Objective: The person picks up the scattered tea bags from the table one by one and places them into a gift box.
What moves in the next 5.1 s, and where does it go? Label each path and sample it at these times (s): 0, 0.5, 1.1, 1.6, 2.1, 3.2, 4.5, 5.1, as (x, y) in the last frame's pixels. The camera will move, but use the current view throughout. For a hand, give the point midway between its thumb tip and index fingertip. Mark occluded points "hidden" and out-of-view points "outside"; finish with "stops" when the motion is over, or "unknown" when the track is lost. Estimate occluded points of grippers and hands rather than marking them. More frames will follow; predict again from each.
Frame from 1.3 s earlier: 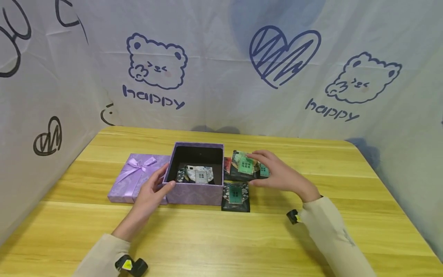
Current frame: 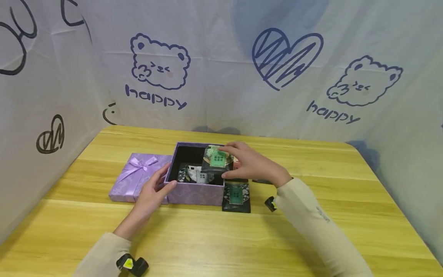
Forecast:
light green tea bag: (217, 159) (206, 162) (196, 166) (196, 167) (207, 176) stops
teal floral tea bag: (262, 179) (262, 179) (262, 179) (262, 179) (262, 179) (262, 179) (265, 169) (265, 168)
right hand: (219, 160) (207, 163) (198, 167) (197, 166) (198, 168) (221, 153) (258, 170) (260, 171)

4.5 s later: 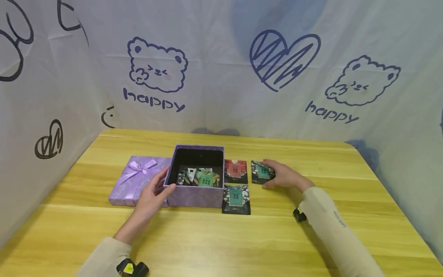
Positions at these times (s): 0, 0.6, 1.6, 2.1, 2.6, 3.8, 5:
teal floral tea bag: (263, 172) (263, 172) (264, 173) (263, 170) (259, 167) (235, 156) (198, 160)
right hand: (258, 172) (260, 172) (258, 171) (259, 169) (255, 166) (232, 156) (196, 160)

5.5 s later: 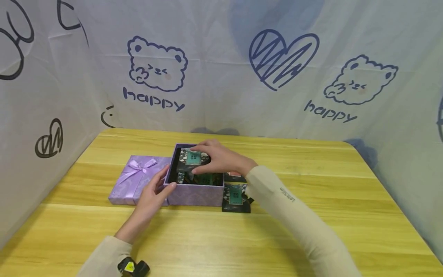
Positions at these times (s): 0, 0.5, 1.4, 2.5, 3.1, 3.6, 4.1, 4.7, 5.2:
teal floral tea bag: (193, 159) (193, 163) (195, 177) stops
right hand: (191, 160) (191, 163) (191, 166) (214, 160) (231, 177) (234, 193) (234, 197) (236, 197) (237, 195)

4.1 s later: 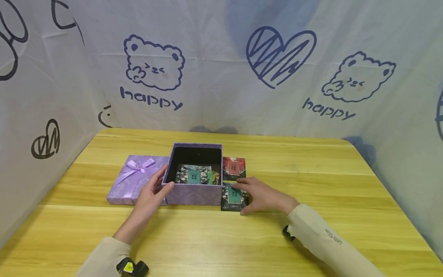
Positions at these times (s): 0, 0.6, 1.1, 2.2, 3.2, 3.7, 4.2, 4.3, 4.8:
teal floral tea bag: (235, 196) (236, 196) (238, 194) (240, 178) (237, 165) (227, 155) (212, 154) (209, 155) (201, 159)
right hand: (233, 196) (235, 195) (236, 193) (240, 178) (237, 165) (228, 156) (213, 155) (210, 155) unknown

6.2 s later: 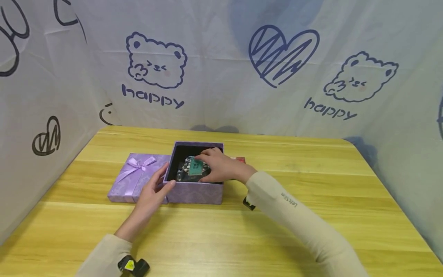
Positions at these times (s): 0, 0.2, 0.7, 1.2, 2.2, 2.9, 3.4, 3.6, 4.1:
teal floral tea bag: (195, 168) (197, 172) (208, 174) stops
red tea bag: (239, 161) (239, 161) (239, 161) (239, 161) (236, 167) (237, 167) (238, 169) stops
right hand: (197, 168) (197, 168) (198, 163) (215, 152) (232, 166) (233, 169) (234, 168) stops

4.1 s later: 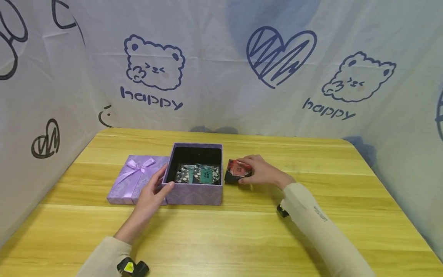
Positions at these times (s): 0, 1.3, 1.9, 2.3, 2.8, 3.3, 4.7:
red tea bag: (238, 171) (240, 163) (229, 159) (218, 159) (208, 162) (200, 162) (196, 173)
right hand: (236, 168) (239, 162) (228, 157) (218, 157) (208, 162) (200, 161) (195, 166)

